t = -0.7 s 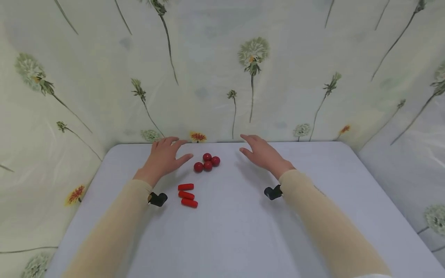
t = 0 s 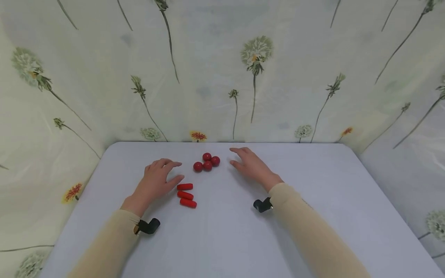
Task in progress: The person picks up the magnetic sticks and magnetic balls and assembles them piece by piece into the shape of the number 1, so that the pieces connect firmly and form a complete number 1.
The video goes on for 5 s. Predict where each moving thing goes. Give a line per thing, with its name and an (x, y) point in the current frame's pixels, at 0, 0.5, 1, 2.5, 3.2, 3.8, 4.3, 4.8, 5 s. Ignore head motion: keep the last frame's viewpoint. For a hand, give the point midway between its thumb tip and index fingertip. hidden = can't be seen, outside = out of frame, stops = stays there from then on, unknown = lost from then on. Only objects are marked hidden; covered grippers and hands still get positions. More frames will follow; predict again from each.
red magnetic ball: (216, 161) (216, 161) (216, 161) (232, 172) (234, 175) stops
red magnetic stick: (188, 203) (188, 203) (188, 203) (188, 204) (188, 203) (188, 203) (189, 203) (211, 196) (215, 193)
left hand: (192, 170) (193, 185) (198, 199) (197, 202) (197, 201) (197, 201) (200, 201) (220, 195) (224, 191)
right hand: (239, 156) (232, 159) (226, 161) (239, 171) (241, 173) stops

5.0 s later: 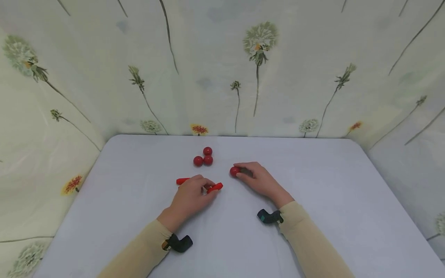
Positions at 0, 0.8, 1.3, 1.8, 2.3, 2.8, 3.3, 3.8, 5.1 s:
red magnetic stick: (215, 188) (223, 183) (225, 183) (228, 180) (229, 182) stops
left hand: (225, 187) (232, 183) (235, 181) (236, 180) (236, 182) (238, 182) (239, 181) (232, 179) (209, 160)

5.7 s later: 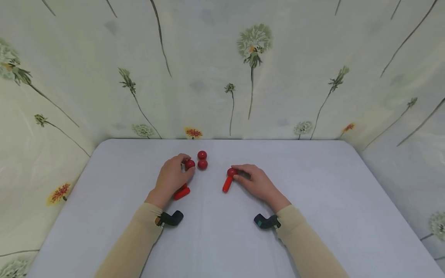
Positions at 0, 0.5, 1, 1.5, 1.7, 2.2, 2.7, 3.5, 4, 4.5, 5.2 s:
red magnetic ball: (190, 164) (191, 166) (194, 176) (197, 184) (202, 188) (211, 197) (213, 199) (218, 197) (219, 195) stops
left hand: (202, 163) (204, 165) (206, 175) (209, 183) (213, 187) (222, 196) (225, 199) (228, 196) (230, 194) stops

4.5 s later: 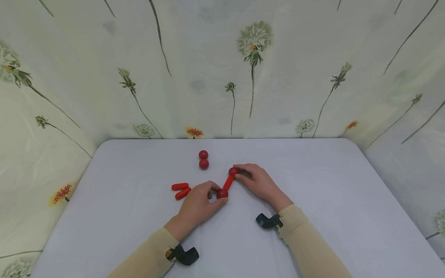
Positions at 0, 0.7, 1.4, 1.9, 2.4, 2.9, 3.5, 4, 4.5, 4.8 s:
left hand: (232, 193) (233, 194) (233, 192) (232, 192) (232, 193) (228, 192) (208, 191) (192, 191) stops

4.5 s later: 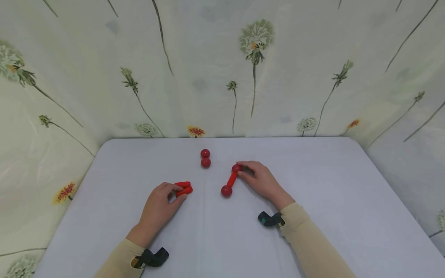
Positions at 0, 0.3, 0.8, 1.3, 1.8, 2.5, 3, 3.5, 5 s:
red magnetic stick: (185, 192) (185, 192) (184, 193) (184, 194) (189, 195) (202, 201) (211, 202) (218, 202) (222, 198)
left hand: (193, 191) (193, 192) (194, 192) (194, 193) (199, 194) (213, 198) (222, 200) (228, 199) (232, 196)

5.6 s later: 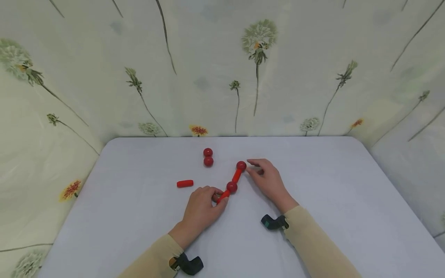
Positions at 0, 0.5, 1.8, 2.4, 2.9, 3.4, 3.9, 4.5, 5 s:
left hand: (233, 195) (233, 195) (234, 197) (235, 197) (235, 197) (235, 196) (225, 182) (216, 165) (220, 162)
right hand: (255, 165) (248, 181) (241, 187) stops

